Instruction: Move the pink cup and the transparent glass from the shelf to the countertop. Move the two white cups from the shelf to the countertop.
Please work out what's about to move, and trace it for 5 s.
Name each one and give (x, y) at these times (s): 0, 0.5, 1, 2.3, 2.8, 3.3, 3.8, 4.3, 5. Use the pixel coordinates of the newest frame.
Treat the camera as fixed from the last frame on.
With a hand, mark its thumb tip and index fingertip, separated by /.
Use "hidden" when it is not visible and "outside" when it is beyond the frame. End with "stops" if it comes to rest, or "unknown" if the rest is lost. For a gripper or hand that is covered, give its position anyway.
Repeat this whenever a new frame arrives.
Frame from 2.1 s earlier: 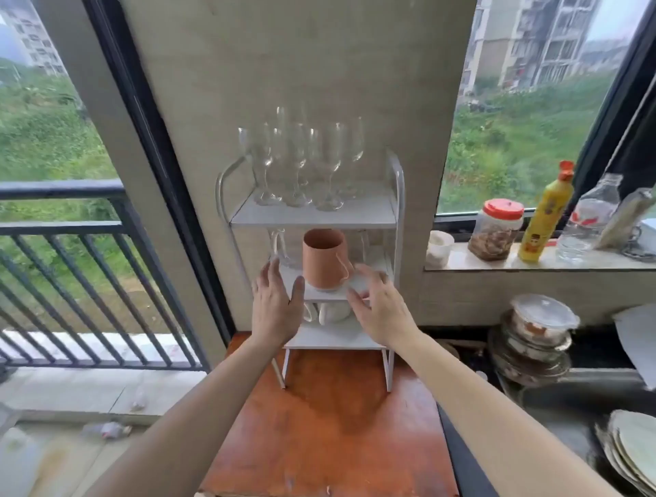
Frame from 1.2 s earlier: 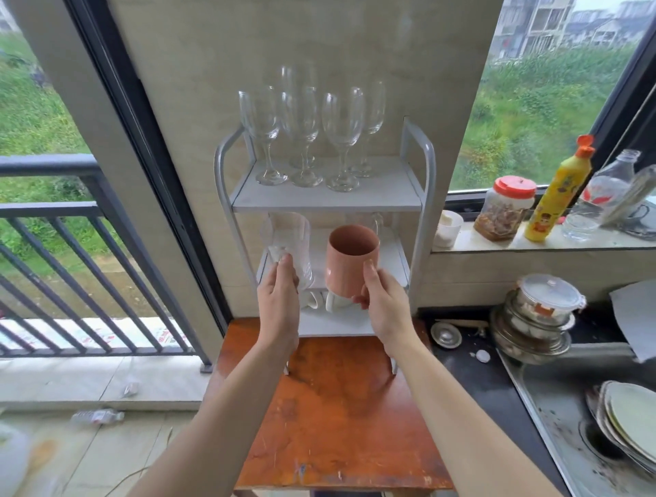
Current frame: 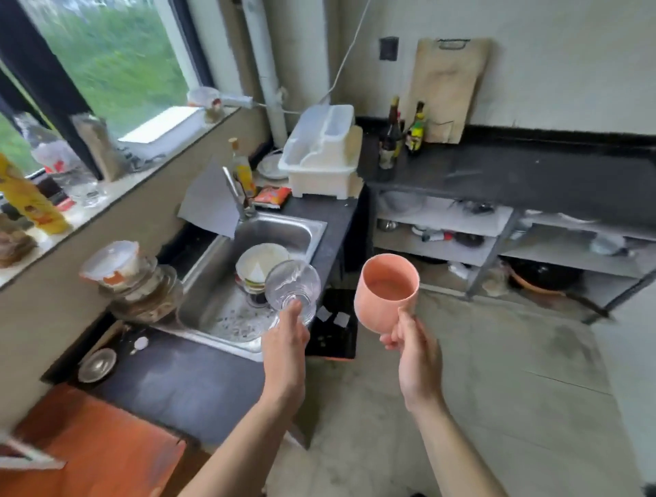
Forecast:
pink ceramic mug: (386, 293) (562, 210) outside outside outside outside outside outside hidden
tall clear glass mug: (292, 290) (496, 190) (602, 114) (644, 92) (636, 115) (638, 119) (645, 112) outside hidden
left hand: (300, 301)/(286, 337) (488, 204)/(463, 230) (597, 126)/(574, 142) (632, 105)/(633, 110) (625, 128)/(629, 128) (630, 127)/(631, 137) (636, 118)/(630, 135) (616, 74)/(598, 65) (509, 100)/(493, 77)
right hand: (404, 310)/(399, 341) (565, 232)/(562, 253) outside outside outside/(655, 140) outside/(648, 147) outside (642, 75)/(643, 70) (501, 84)/(488, 55)

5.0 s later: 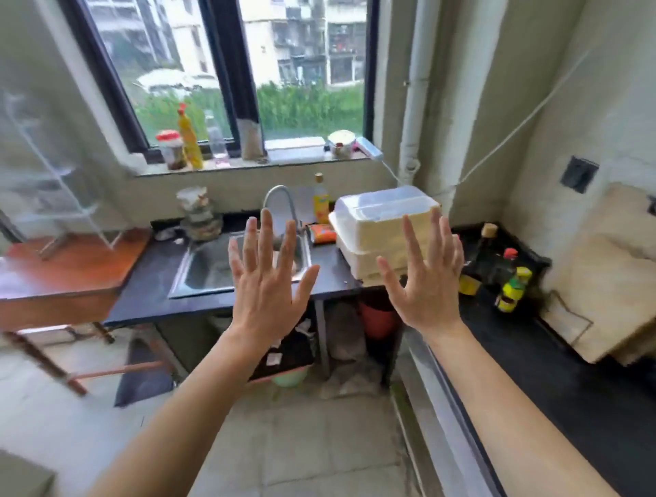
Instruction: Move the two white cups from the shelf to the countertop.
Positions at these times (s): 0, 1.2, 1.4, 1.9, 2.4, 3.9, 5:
white ceramic mug: hidden (27, 196) (27, 196) (27, 196) (27, 196) (4, 197) (50, 185)
white ceramic mug: hidden (53, 195) (53, 195) (53, 195) (53, 195) (35, 195) (77, 202)
left hand: (311, 267)/(289, 223) outside outside outside (25, 222)/(29, 215) (8, 211)/(9, 212) (55, 204)/(57, 215)
right hand: (381, 259)/(406, 217) (4, 198)/(7, 172) (9, 202)/(14, 180) (31, 209)/(47, 197) (52, 210)/(56, 201) (38, 205)/(35, 212) (92, 223)/(74, 231)

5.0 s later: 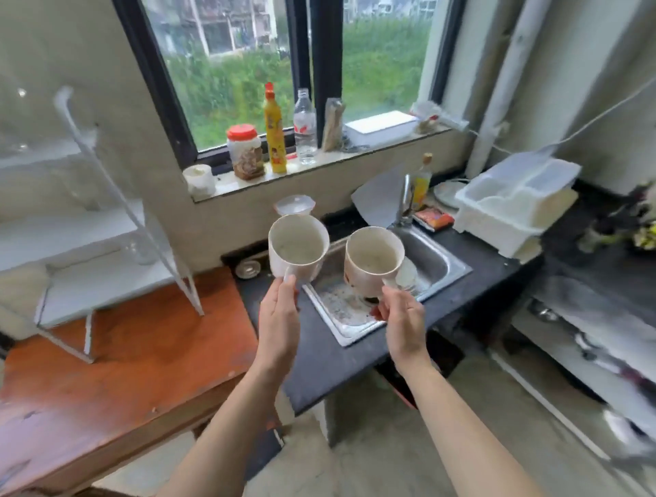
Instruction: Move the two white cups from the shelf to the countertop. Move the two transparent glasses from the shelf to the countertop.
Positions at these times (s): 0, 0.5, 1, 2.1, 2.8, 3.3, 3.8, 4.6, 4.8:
white ceramic mug: (298, 247) outside outside outside outside outside outside hidden hidden
white ceramic mug: (373, 261) outside outside outside outside outside outside hidden hidden
left hand: (287, 277)/(303, 293) outside outside outside outside outside outside outside outside
right hand: (384, 287)/(376, 308) outside outside outside outside outside outside outside outside

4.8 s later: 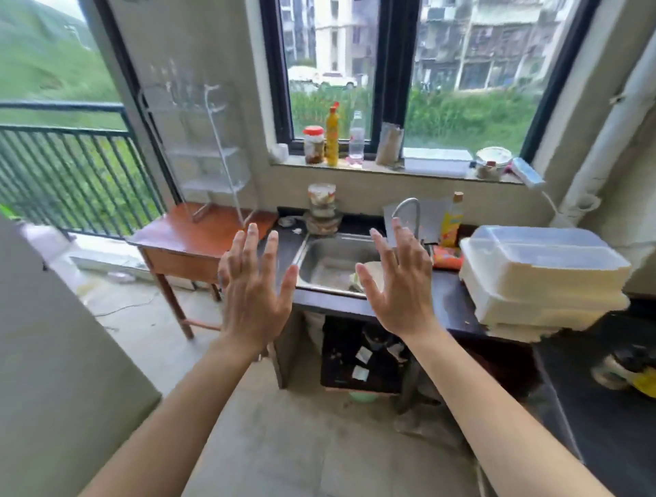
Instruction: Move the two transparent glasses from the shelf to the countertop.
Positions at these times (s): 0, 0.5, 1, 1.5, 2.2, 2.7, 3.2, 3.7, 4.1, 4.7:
patterned clear glass mug: hidden hidden (220, 135) (220, 135) (220, 135) (220, 135) (219, 134) (181, 157) (220, 212) (276, 249)
ribbed clear glass mug: hidden hidden (232, 177) (232, 177) (232, 177) (229, 179) (226, 177) (217, 196) (243, 219) (284, 279)
left hand: (291, 266)/(272, 238) (187, 217)/(173, 199) (180, 152)/(168, 139) (188, 154)/(186, 144) (194, 168)/(199, 154) (204, 138)/(212, 140) (211, 130)/(214, 135) (165, 155)/(173, 160) (208, 204)/(205, 215) (262, 243)/(258, 257)
right hand: (360, 268)/(374, 235) (235, 219)/(244, 197) (221, 158)/(229, 142) (212, 165)/(220, 157) (218, 174)/(231, 174) (219, 176)/(221, 181) (219, 180)/(216, 181) (207, 201)/(201, 206) (228, 222)/(223, 230) (256, 285)/(251, 289)

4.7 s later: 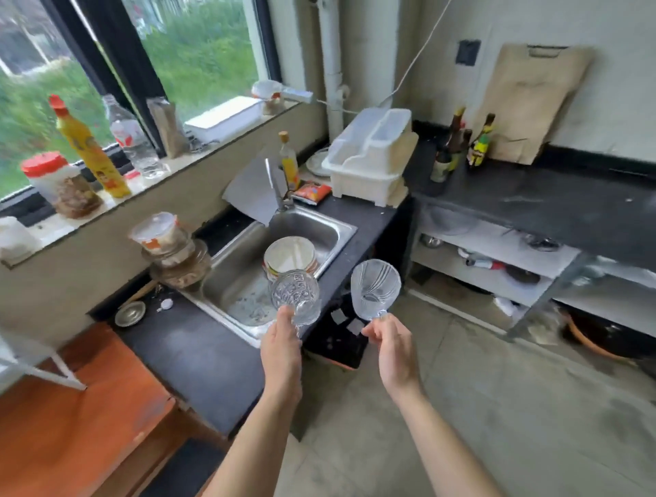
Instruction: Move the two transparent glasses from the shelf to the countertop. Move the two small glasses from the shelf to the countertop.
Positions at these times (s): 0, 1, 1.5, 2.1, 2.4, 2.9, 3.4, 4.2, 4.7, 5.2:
patterned clear glass mug: (295, 295) outside outside outside outside outside outside outside hidden hidden
ribbed clear glass mug: (374, 289) outside outside outside outside outside outside outside hidden hidden
left hand: (286, 305)/(299, 321) outside outside outside outside outside outside outside (651, 143)/(620, 131) (575, 314)/(538, 336)
right hand: (380, 322)/(368, 337) outside outside outside outside outside outside outside (641, 131)/(625, 102) (534, 261)/(498, 213)

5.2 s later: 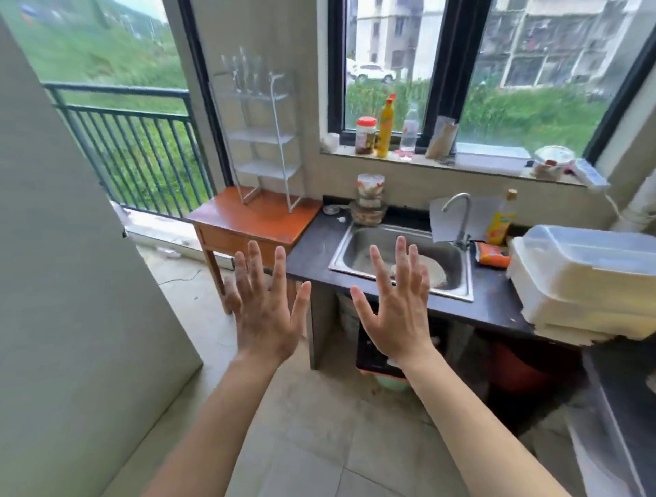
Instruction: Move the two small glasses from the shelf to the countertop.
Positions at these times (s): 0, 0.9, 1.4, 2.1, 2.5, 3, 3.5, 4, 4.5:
clear stemmed wine glass: hidden (234, 71) (234, 71) (234, 71) (219, 70) (241, 137) (295, 155) (366, 200) (548, 315)
clear stemmed wine glass: hidden (260, 74) (260, 74) (260, 74) (257, 74) (274, 140) (320, 167) (394, 241) (575, 412)
left hand: (302, 285)/(276, 252) (237, 115)/(222, 98) (229, 87)/(220, 75) (231, 65)/(227, 61) (219, 59)/(213, 56) (247, 132)/(239, 123) (297, 152)/(297, 139) (366, 204)/(374, 180) (547, 332)/(576, 295)
right hand: (355, 288)/(375, 247) (265, 122)/(277, 102) (253, 82)/(263, 65) (246, 69)/(255, 59) (242, 66)/(252, 55) (258, 134)/(267, 122) (304, 159)/(315, 146) (371, 226)/(397, 217) (540, 374)/(608, 393)

